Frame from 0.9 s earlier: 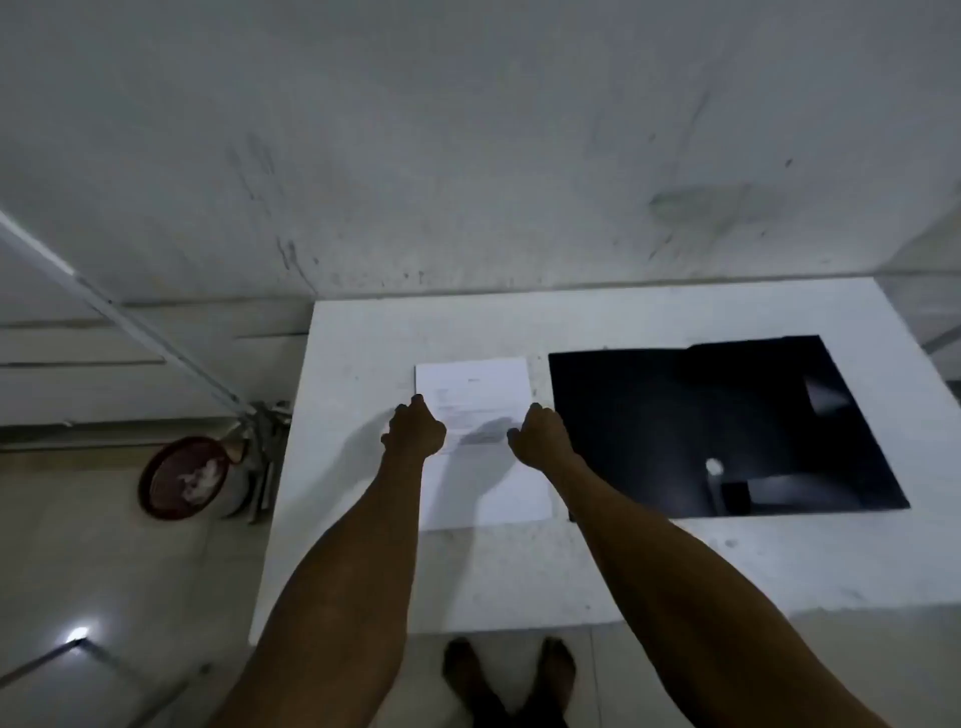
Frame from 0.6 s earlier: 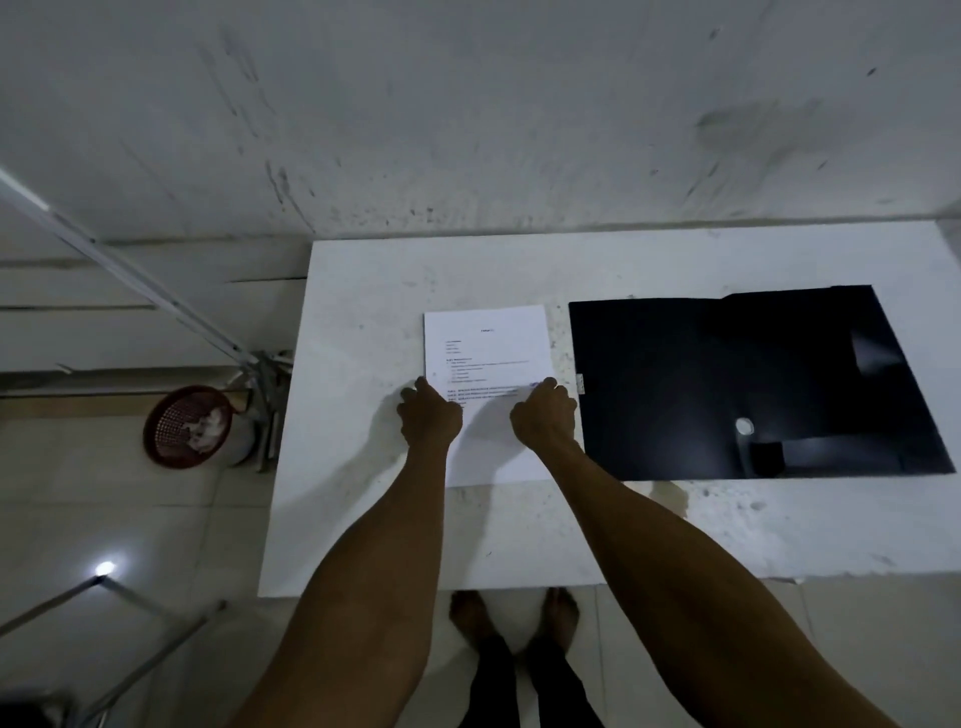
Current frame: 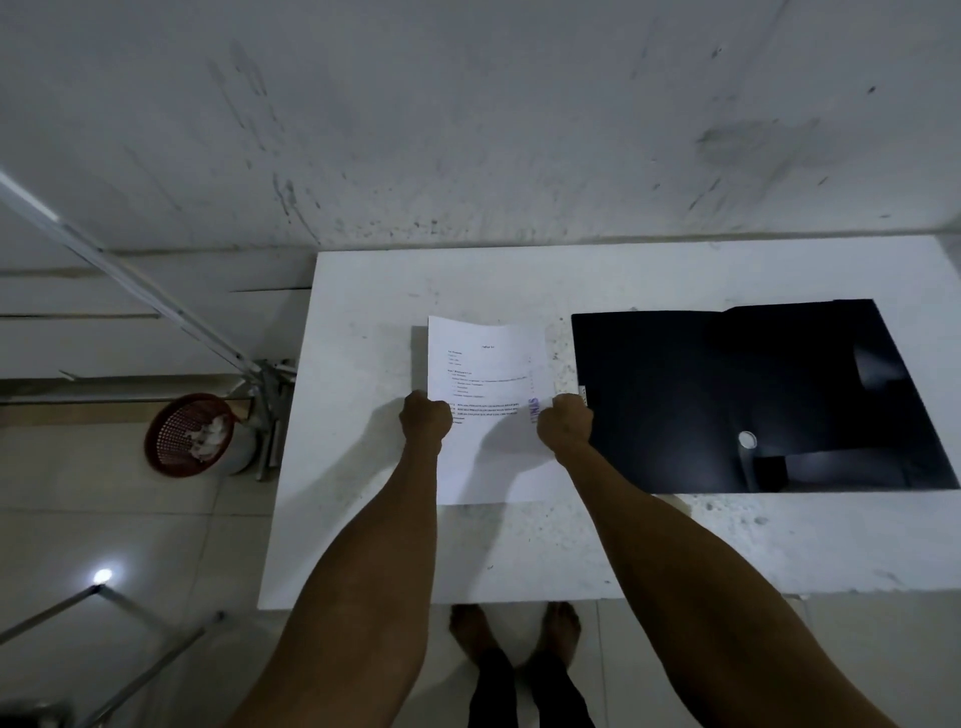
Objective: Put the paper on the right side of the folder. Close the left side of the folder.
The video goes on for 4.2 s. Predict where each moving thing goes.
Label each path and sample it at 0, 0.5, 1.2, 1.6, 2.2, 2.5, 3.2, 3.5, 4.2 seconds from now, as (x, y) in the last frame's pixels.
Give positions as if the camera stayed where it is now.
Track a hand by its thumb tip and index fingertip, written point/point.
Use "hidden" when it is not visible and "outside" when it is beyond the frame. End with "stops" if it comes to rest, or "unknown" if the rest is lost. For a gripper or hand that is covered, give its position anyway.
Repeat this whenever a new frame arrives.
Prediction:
white printed paper sheet: (493, 411) (606, 386) (709, 398) (753, 401) (791, 395) (813, 394) (832, 390) stops
black folder: (751, 398) (751, 398) (751, 398) (751, 398) (751, 398) (751, 398) (749, 395) (751, 396) (860, 385)
left hand: (435, 411)/(437, 407) (539, 385)/(549, 378) (653, 403)/(666, 392) (707, 399)/(697, 400) (764, 396)/(710, 384) (785, 394)/(766, 399) (712, 324)/(684, 303) (707, 304)/(662, 304) (833, 250)/(820, 259)
right hand: (552, 410)/(554, 413) (681, 388)/(670, 392) (880, 396)/(897, 358) (892, 406)/(923, 379) (910, 400)/(921, 380) (914, 397)/(920, 383) (917, 395)/(912, 382) (917, 390)/(908, 385) outside/(914, 381)

